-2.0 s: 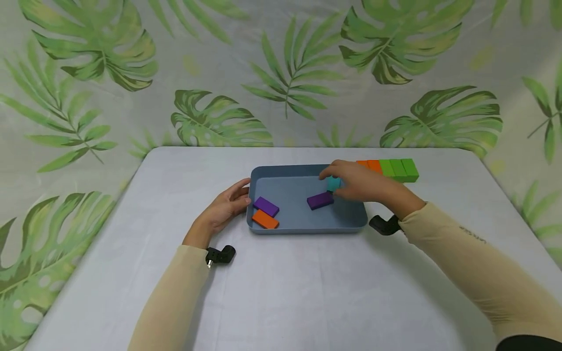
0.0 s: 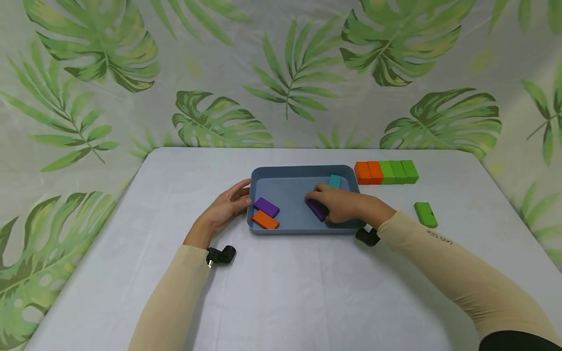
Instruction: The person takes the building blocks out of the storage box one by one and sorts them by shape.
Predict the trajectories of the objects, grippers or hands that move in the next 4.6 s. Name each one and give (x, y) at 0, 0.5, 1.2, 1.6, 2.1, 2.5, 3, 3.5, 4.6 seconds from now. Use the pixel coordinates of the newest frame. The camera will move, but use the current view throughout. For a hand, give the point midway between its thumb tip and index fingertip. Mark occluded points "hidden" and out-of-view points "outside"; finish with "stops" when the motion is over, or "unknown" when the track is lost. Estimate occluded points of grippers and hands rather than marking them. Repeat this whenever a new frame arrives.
dark purple block: (317, 209) (316, 207) (316, 189) (327, 183) (350, 177) (379, 177) (414, 191) (413, 198) (412, 212)
right hand: (318, 209) (317, 205) (315, 190) (326, 183) (349, 176) (377, 178) (411, 191) (410, 199) (409, 212)

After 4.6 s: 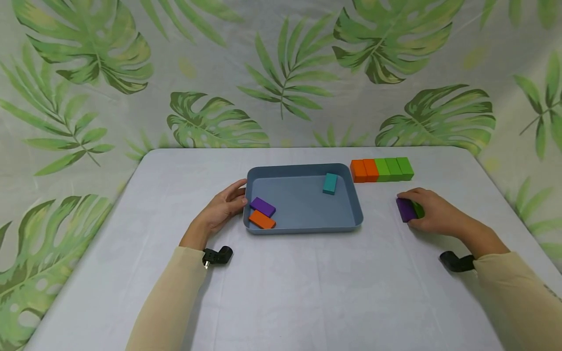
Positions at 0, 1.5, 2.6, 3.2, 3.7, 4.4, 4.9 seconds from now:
teal block: (329, 183) (329, 183) (329, 183) (326, 182) (317, 182) (307, 185) (304, 186)
right hand: (404, 209) (400, 185) (347, 172) (325, 180) (325, 183) (311, 183) (307, 186)

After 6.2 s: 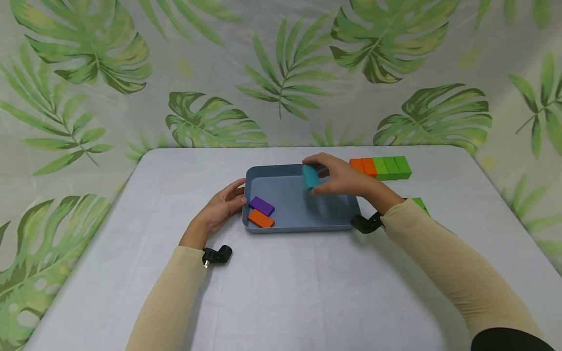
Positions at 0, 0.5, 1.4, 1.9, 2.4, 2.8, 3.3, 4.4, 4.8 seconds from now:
teal block: (310, 176) (335, 176) (398, 193) (398, 197) (394, 201) (392, 205) (392, 206) stops
right hand: (310, 178) (336, 177) (394, 193) (393, 197) (390, 200) (388, 204) (388, 206) (390, 209) (389, 193)

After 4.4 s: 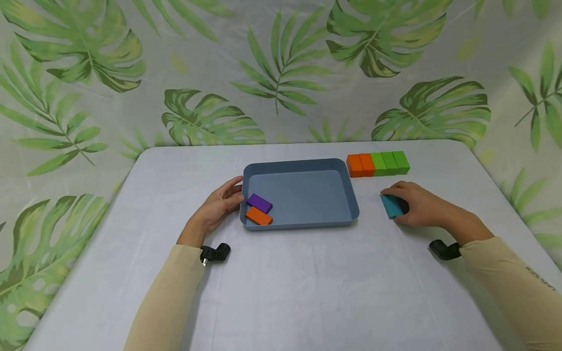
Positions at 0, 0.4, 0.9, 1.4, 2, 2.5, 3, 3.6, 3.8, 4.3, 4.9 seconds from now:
flat orange block: (259, 216) (259, 216) (259, 216) (259, 216) (259, 216) (259, 216) (258, 216) (259, 204) (258, 202) (263, 197) (287, 180)
right hand: (388, 205) (387, 189) (358, 169) (316, 173) (271, 196) (260, 210) (260, 215) (262, 205) (259, 203) (262, 197) (287, 181)

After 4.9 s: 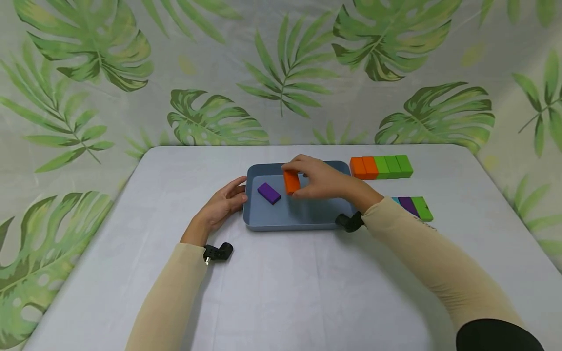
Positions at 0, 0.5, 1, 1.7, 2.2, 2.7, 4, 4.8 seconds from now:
flat orange block: (291, 181) (347, 170) (391, 176) (388, 191) (384, 196) (381, 203) stops
right hand: (291, 182) (346, 171) (388, 177) (386, 191) (382, 196) (379, 202) (380, 209) (376, 197)

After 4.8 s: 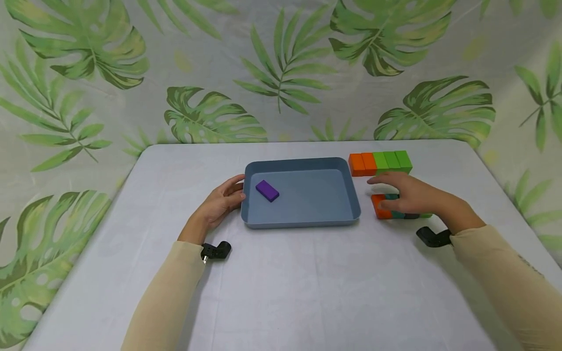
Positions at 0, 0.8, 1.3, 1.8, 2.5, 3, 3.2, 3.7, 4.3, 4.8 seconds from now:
bright purple block: (267, 190) (267, 190) (267, 190) (267, 190) (266, 194) (267, 191) (268, 190) (272, 176) (301, 166) (331, 158)
right hand: (375, 194) (335, 171) (290, 176) (271, 186) (268, 194) (270, 193) (269, 190) (274, 177) (301, 167) (331, 159)

